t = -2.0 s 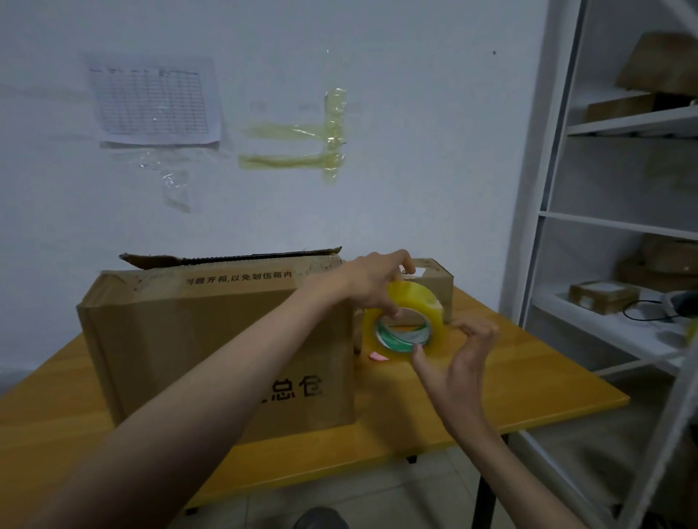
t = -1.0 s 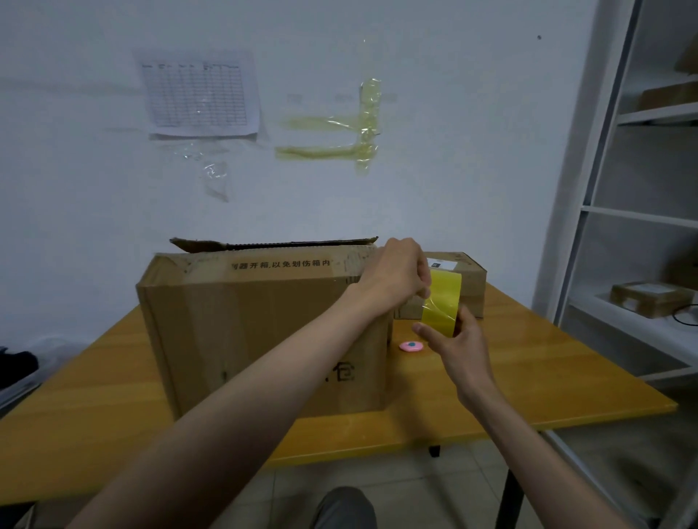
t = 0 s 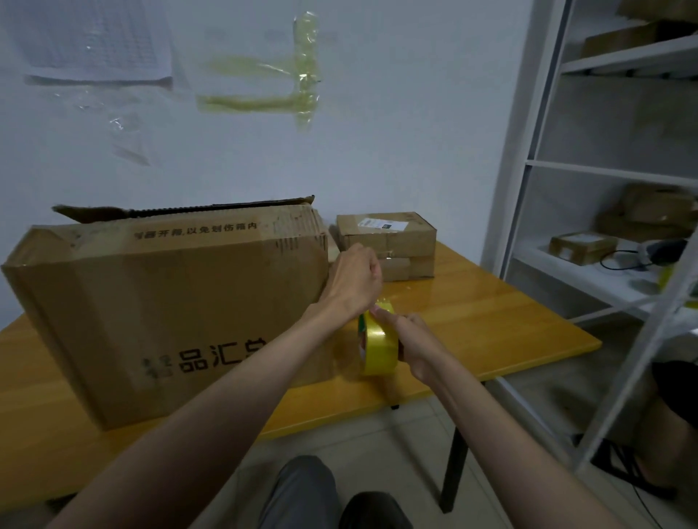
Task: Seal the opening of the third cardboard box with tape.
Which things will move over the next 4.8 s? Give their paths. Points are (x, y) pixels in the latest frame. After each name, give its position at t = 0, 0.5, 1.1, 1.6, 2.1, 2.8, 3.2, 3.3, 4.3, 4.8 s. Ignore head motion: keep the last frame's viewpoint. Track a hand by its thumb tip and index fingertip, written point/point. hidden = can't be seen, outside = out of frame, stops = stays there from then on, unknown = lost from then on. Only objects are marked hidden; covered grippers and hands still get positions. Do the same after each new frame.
small pink cutter: hidden hidden hidden hidden (407, 290) (386, 304) (380, 301) (379, 300) (378, 298) (392, 297)
left hand: (362, 271)/(375, 279) (369, 273)/(379, 278) (376, 321)/(374, 273) (374, 319)/(371, 274) (380, 319)/(374, 271) stops
right hand: (364, 304)/(373, 323) (360, 302)/(380, 320) (388, 297)/(380, 323) (375, 306)/(373, 303) (407, 294)/(400, 283) (381, 308)/(380, 301) (375, 306)/(374, 301) (376, 306)/(373, 301) (373, 304)/(371, 301) (386, 300)/(387, 298)

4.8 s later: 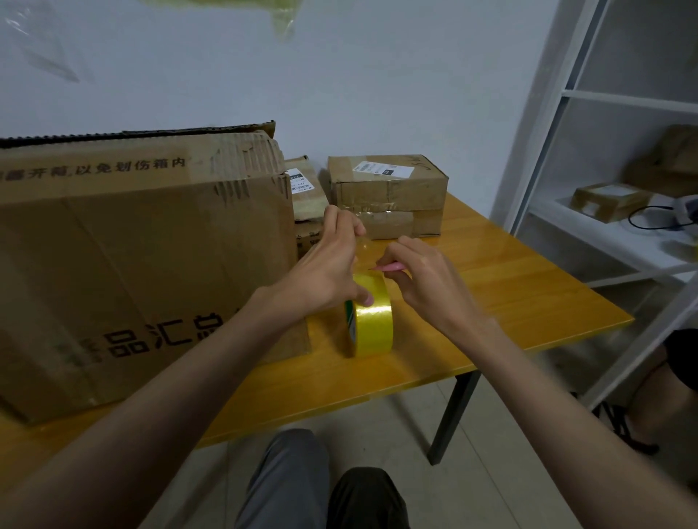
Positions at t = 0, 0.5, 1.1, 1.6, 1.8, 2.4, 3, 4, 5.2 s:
small pink cutter: (393, 267) (409, 295) hidden hidden hidden hidden (402, 295) hidden hidden
strip of clear tape: hidden hidden hidden hidden hidden (364, 174) (374, 209) (385, 211) (373, 200)
left hand: (378, 297)/(366, 234) (380, 297)/(367, 233) (359, 232)/(365, 231) (352, 230)/(365, 235) (345, 230)/(364, 236) (375, 265)/(372, 176) (365, 272)/(374, 203) (371, 270)/(383, 205) (360, 177)/(353, 162)
right hand: (385, 271)/(386, 268) (401, 299)/(402, 292) (369, 276)/(367, 273) (369, 277)/(369, 277) (369, 276)/(367, 275) (368, 276)/(368, 277) (358, 300)/(392, 260) (372, 292)/(389, 286) (359, 253)/(364, 258)

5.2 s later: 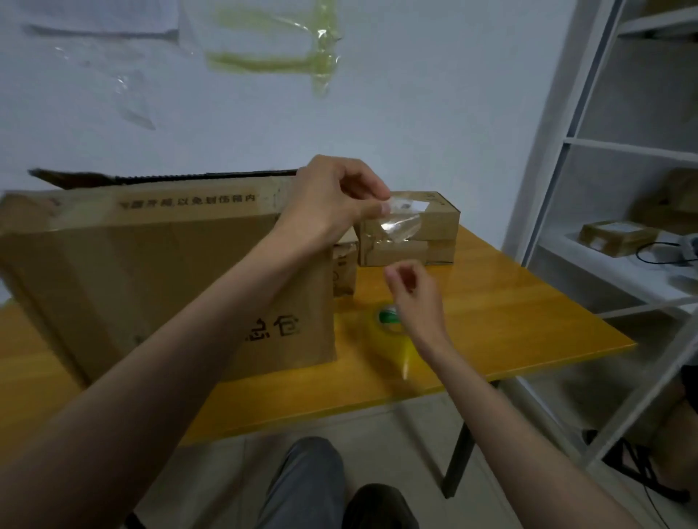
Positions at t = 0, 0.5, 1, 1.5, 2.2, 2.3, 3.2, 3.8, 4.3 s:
large cardboard box with printed characters: (180, 278) (180, 278) (180, 278) (213, 289) (213, 293) (214, 293) (217, 292) stops
strip of clear tape: (398, 226) (283, 160) (108, 123) (112, 150) (111, 180) (105, 181) (114, 186) (117, 194) (123, 197)
left hand: (388, 209)/(384, 198) (268, 144)/(263, 131) (61, 167)/(78, 133) (113, 187)/(109, 178) (114, 208)/(89, 190) (112, 208)/(77, 179) (110, 205)/(88, 177) (115, 204)/(93, 182) (116, 200)/(111, 201)
right hand: (382, 271)/(386, 276) (299, 158)/(299, 157) (150, 105)/(161, 98) (120, 146)/(127, 124) (124, 183)/(130, 166) (120, 185)/(126, 170) (124, 179)/(115, 171) (118, 194)/(118, 186) (129, 191)/(124, 188)

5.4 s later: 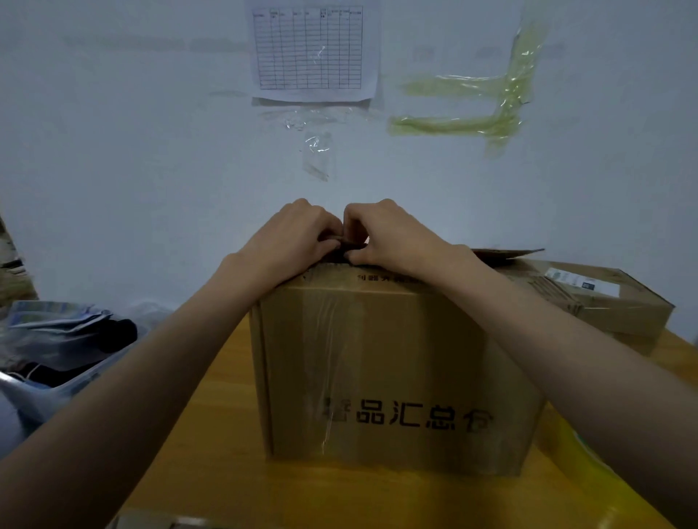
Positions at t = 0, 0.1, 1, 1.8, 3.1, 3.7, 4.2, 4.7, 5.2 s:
large cardboard box with printed characters: (398, 360) (398, 362) (398, 360) (399, 362) (331, 447) (446, 478) (409, 461) (364, 384) (370, 376)
left hand: (332, 240)/(343, 243) (335, 235)/(339, 239) (345, 240)/(337, 233) (348, 242)/(345, 246) (309, 343)/(325, 311) outside/(417, 351) outside/(432, 349) (519, 362)/(459, 274) (491, 282)/(486, 259)
right hand: (351, 254)/(351, 243) (358, 244)/(353, 234) (340, 238)/(355, 231) (356, 252)/(358, 250) (427, 349)/(430, 315) (472, 332)/(440, 302) (442, 326)/(406, 298) (516, 270)/(485, 281) (499, 268)/(496, 261)

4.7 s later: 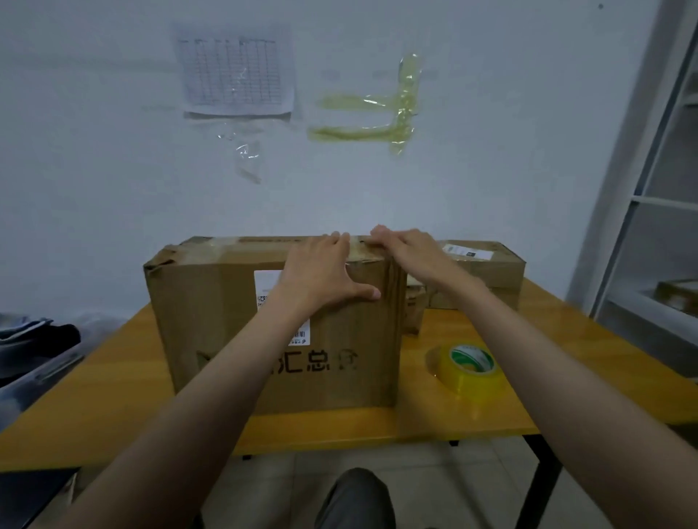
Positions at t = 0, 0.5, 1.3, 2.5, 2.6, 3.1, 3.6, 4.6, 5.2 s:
yellow tape roll: (471, 370) (471, 370) (471, 370) (427, 206) (402, 207) (419, 229) (477, 283) (472, 374) (473, 365)
small pink cutter: hidden hidden hidden hidden hidden hidden hidden (503, 354) (489, 356)
left hand: (382, 291)/(347, 239) (359, 238)/(357, 223) (366, 243)/(360, 225) (358, 224)/(354, 198) (345, 209)/(340, 176) (384, 218)/(389, 204) (461, 247)/(468, 248) (480, 347)/(481, 298) (474, 342)/(478, 295)
right hand: (375, 228)/(363, 241) (360, 227)/(363, 224) (428, 216)/(420, 230) (399, 228)/(411, 218) (375, 237)/(388, 220) (397, 269)/(408, 240) (467, 294)/(469, 284) (478, 340)/(467, 350) (486, 351)/(498, 359)

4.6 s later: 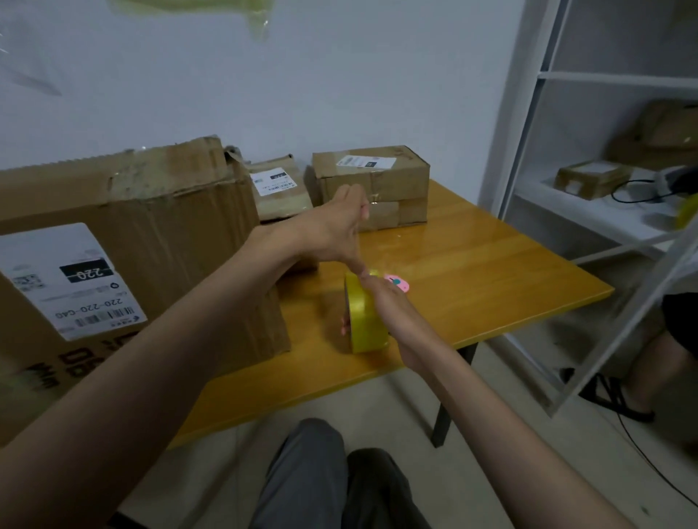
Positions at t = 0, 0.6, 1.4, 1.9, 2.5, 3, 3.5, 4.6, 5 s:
yellow tape roll: (365, 311) (361, 295) stops
small pink cutter: (396, 282) (391, 281) (375, 252) (364, 249) (358, 245) (355, 245) (367, 244) (399, 285) (393, 274)
left hand: (366, 281)/(363, 221) (361, 276)/(360, 217) (366, 280)/(359, 211) (366, 277)/(357, 211) (362, 275)/(356, 212) (363, 274)/(356, 211) (364, 276)/(355, 209) (364, 286)/(359, 233) (368, 287)/(353, 261)
right hand: (366, 272)/(358, 285) (388, 277)/(403, 281) (373, 260)/(363, 246) (358, 258)/(357, 253) (350, 260)/(348, 251) (345, 257)/(344, 248) (360, 256)/(358, 251) (396, 289)/(402, 284) (365, 271)/(378, 268)

